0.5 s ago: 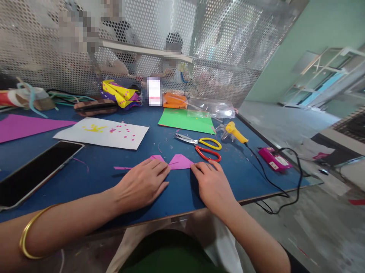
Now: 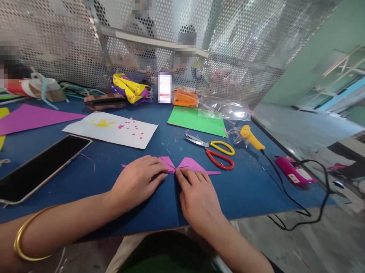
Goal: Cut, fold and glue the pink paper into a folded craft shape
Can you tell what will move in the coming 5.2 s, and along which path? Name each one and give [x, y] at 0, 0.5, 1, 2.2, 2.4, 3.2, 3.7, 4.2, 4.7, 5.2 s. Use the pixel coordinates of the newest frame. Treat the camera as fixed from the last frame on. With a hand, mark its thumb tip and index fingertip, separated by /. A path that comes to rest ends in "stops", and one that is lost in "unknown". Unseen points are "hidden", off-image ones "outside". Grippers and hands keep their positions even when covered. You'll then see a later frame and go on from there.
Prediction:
left hand: [167, 174]/[171, 173] [163, 167]/[160, 174] [157, 167]/[154, 174] [154, 170]/[147, 173] [154, 169]/[147, 172] [147, 169]/[143, 174] [146, 168]/[142, 174] [142, 171]/[137, 176] [149, 186]/[155, 173] [147, 202]/[146, 171]
right hand: [183, 187]/[174, 170] [180, 190]/[171, 171] [180, 191]/[167, 172] [179, 192]/[165, 173] [177, 191]/[164, 172] [166, 195]/[156, 174] stops

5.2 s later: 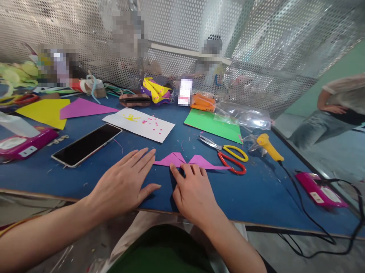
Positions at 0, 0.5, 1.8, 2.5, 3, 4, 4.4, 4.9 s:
folded pink paper craft: [188, 163] [188, 163] [184, 147] [178, 154] [174, 148] [186, 150] [186, 150] [197, 156]
left hand: [161, 184]/[162, 159] [173, 201]/[177, 169] [183, 141]/[182, 146] [181, 148]/[178, 156] [179, 143]/[174, 152] [180, 145]/[178, 153] [179, 145]/[177, 153] [183, 149]/[176, 156]
right hand: [177, 184]/[171, 165] [203, 181]/[200, 167] [197, 145]/[197, 148] [194, 151]/[196, 158] [205, 146]/[205, 152] [195, 145]/[198, 152] [195, 145]/[196, 150] [193, 148]/[199, 157]

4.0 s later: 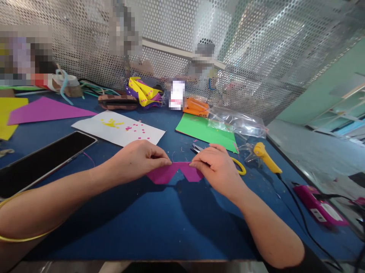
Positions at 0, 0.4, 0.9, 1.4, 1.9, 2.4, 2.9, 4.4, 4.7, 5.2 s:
folded pink paper craft: [179, 168] [179, 168] [191, 177] [222, 162] [199, 173] [195, 180] [190, 181] [191, 192] stops
yellow hot glue gun: [266, 158] [266, 158] [266, 158] [266, 158] [266, 158] [266, 158] [266, 158] [266, 158] [267, 155] [270, 150]
left hand: [170, 163]/[168, 171] [170, 163]/[167, 172] [174, 168]/[165, 175] [154, 137]/[145, 147] [174, 164]/[167, 172] [177, 171]/[175, 177] [175, 172]/[173, 177] [180, 229]/[185, 203] [175, 197]/[187, 199] [177, 192]/[183, 200]
right hand: [189, 161]/[192, 170] [189, 161]/[190, 168] [187, 166]/[194, 177] [219, 154]/[222, 163] [195, 164]/[199, 174] [188, 169]/[192, 178] [185, 171]/[189, 180] [211, 187]/[203, 182] [260, 157]/[260, 151] [267, 155]/[274, 151]

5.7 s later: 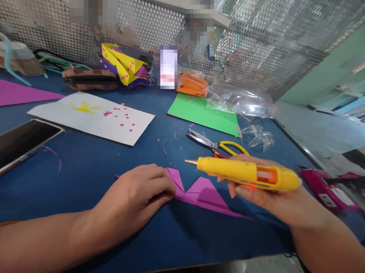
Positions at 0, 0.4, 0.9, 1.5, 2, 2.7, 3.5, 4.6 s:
yellow hot glue gun: [246, 173] [237, 190] [233, 198] [235, 202] [236, 203] [238, 187] [214, 181] [214, 186]
left hand: [170, 188]/[174, 198] [170, 191]/[180, 198] [171, 190]/[179, 198] [171, 192]/[176, 198] [169, 194]/[173, 200] [177, 189]/[175, 197] [177, 190]/[174, 196] [201, 266]/[192, 209]
right hand: [231, 189]/[229, 184] [229, 217]/[237, 206] [220, 220]/[233, 214] [222, 220]/[239, 218] [223, 220]/[241, 219] [219, 206]/[230, 196] [203, 189]/[214, 185] [200, 192]/[215, 188]

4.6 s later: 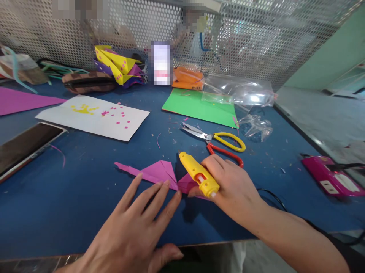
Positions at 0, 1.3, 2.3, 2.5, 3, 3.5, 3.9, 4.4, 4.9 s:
yellow hot glue gun: [198, 174] [248, 187] [261, 128] [263, 119] [267, 126] stops
left hand: [188, 247]/[182, 197] [185, 256]/[182, 202] [188, 241]/[183, 202] [186, 243]/[183, 203] [187, 243]/[182, 202] [181, 243]/[173, 195] [181, 240]/[174, 195] [172, 237]/[160, 187] [157, 224]/[147, 178]
right hand: [191, 182]/[205, 178] [233, 193]/[241, 193] unknown

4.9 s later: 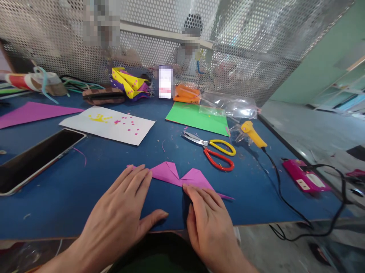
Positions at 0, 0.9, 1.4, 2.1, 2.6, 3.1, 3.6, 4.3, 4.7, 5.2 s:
left hand: [165, 211]/[156, 174] [175, 223]/[183, 189] [175, 221]/[182, 189] [174, 214]/[179, 188] [164, 218]/[176, 189] [172, 219]/[181, 188] [174, 219]/[182, 188] [172, 219]/[181, 188] [187, 217]/[182, 189] unknown
right hand: [195, 207]/[186, 187] [194, 208]/[184, 188] [192, 204]/[183, 183] [186, 206]/[180, 187] [188, 208]/[181, 189] [197, 208]/[188, 190] [205, 206]/[198, 190] [212, 208]/[205, 192] [210, 204]/[204, 192] unknown

